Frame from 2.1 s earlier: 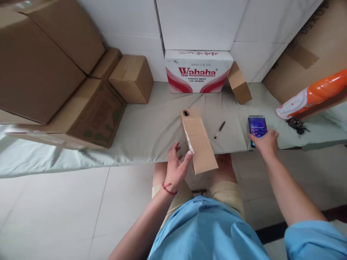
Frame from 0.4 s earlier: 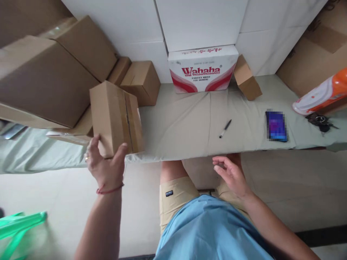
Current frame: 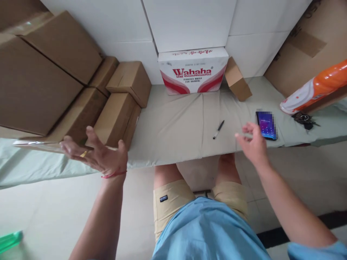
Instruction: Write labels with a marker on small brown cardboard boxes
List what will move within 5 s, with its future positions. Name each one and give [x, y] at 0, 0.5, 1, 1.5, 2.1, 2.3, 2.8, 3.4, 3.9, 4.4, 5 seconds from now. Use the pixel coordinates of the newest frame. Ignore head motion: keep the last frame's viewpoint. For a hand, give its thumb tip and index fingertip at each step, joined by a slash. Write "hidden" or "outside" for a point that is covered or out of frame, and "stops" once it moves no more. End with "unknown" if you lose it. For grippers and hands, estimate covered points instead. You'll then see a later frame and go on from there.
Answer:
flat brown printed cardboard box: [237, 79] [235, 72] [224, 115] [197, 159] [198, 161] [202, 163] [206, 165] [202, 172] [207, 160] [192, 169] [182, 162]
left hand: [126, 141]/[98, 130] [150, 150]/[153, 152] [160, 150]/[160, 151] [178, 170]/[173, 166] [178, 176]/[170, 169] [189, 187]/[170, 168] [181, 179]/[175, 166] [175, 175]/[169, 163] [175, 163]/[176, 156] [172, 177]/[171, 167] [162, 169]/[161, 167]
right hand: [233, 133]/[243, 123] [224, 86]/[242, 68] [246, 116]/[245, 116] [231, 150]/[222, 145] [231, 155]/[225, 144] [231, 158]/[222, 151] [225, 181]/[233, 151] [237, 181]/[229, 158] [229, 163]/[225, 155] [224, 193]/[220, 162] [233, 191]/[232, 186]

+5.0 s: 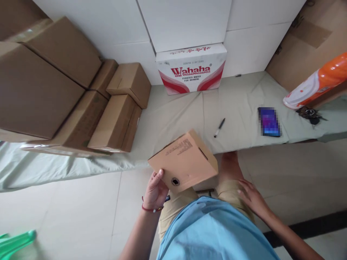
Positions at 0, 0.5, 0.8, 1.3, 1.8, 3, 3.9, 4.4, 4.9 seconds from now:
flat brown printed cardboard box: [183, 161] [189, 141] [189, 134] [191, 133] [191, 133] [193, 131] stops
black and white marker pen: [220, 128] [220, 128] [220, 128] [219, 128] hidden [182, 133] [184, 130] [184, 129] [184, 133]
left hand: [163, 169]/[163, 167] [175, 142]/[173, 147] [168, 142]/[164, 142] [171, 214]/[170, 208] [159, 136]/[150, 126] [173, 133]/[170, 122] stops
right hand: [236, 190]/[235, 184] [237, 199]/[231, 191] [243, 168]/[238, 166] [228, 125]/[222, 123] unknown

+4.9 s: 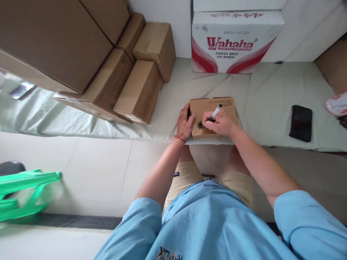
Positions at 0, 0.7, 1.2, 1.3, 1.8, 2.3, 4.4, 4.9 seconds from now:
black and white marker pen: [214, 115] [233, 107] [248, 121] stops
black smartphone: [301, 123] [301, 123] [301, 123] [301, 123] [301, 122] hidden [207, 142] [209, 144]
right hand: [205, 124]/[207, 126] [219, 104]/[215, 104] [257, 123]/[263, 109] [271, 124]/[300, 113] [284, 131]/[312, 132] unknown

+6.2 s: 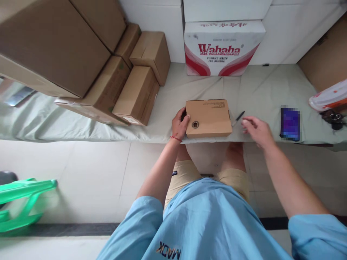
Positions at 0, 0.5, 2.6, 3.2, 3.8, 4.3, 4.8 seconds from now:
long taped cardboard box: [136, 95] [136, 95] [136, 95] [136, 95] [146, 99] [191, 132] [204, 139]
flat brown printed cardboard box: [209, 118] [208, 124] [321, 57] stops
left hand: [189, 115]/[188, 107] [188, 116]/[190, 110] [189, 119]/[192, 118] [143, 114]/[116, 109] [145, 116]/[131, 111] [164, 145]/[162, 145] [174, 148]/[170, 142]
right hand: [242, 120]/[243, 120] [223, 121]/[224, 118] [270, 81]/[267, 75] [204, 131]/[199, 132] [205, 130]/[200, 132] [226, 137]/[219, 131] [240, 139]/[236, 131]

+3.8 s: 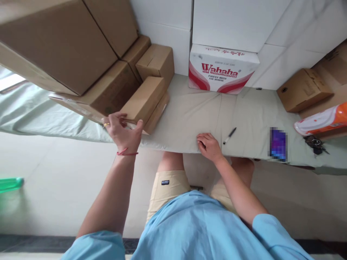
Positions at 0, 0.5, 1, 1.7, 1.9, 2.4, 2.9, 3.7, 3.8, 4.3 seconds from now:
long taped cardboard box: [145, 105] [186, 142] [197, 151] [225, 159] [225, 157] [211, 164] [231, 170] [217, 157] [215, 157] [197, 145]
left hand: [141, 121]/[128, 115] [157, 153]/[154, 152] [166, 157]/[163, 151] [206, 173]/[198, 151] [199, 174]/[194, 150] [192, 188]/[194, 172] [192, 175]/[185, 157] [180, 166]/[177, 152] [179, 166]/[177, 151] [169, 157]/[165, 152]
right hand: [199, 141]/[195, 142] [219, 151]/[213, 144] [232, 154]/[229, 146] [253, 158]/[246, 151] [254, 162]/[249, 154] [227, 185]/[240, 151] [265, 171]/[244, 162] [241, 174]/[243, 156] [239, 177]/[243, 154] [223, 166]/[229, 140]

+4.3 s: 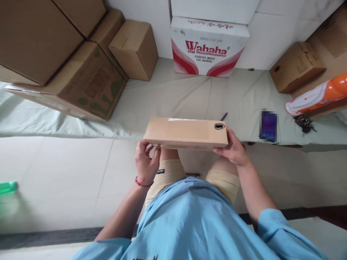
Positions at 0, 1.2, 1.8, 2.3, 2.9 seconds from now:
long taped cardboard box: [186, 133] [180, 128] stops
black and white marker pen: [223, 117] [225, 122] [239, 116] [232, 121] [231, 119]
left hand: [158, 146]/[153, 142] [200, 141]/[210, 131] stops
right hand: [213, 151]/[218, 125] [230, 126]/[230, 124] [217, 116]/[219, 116] [217, 120]/[218, 122] [218, 118]/[218, 121]

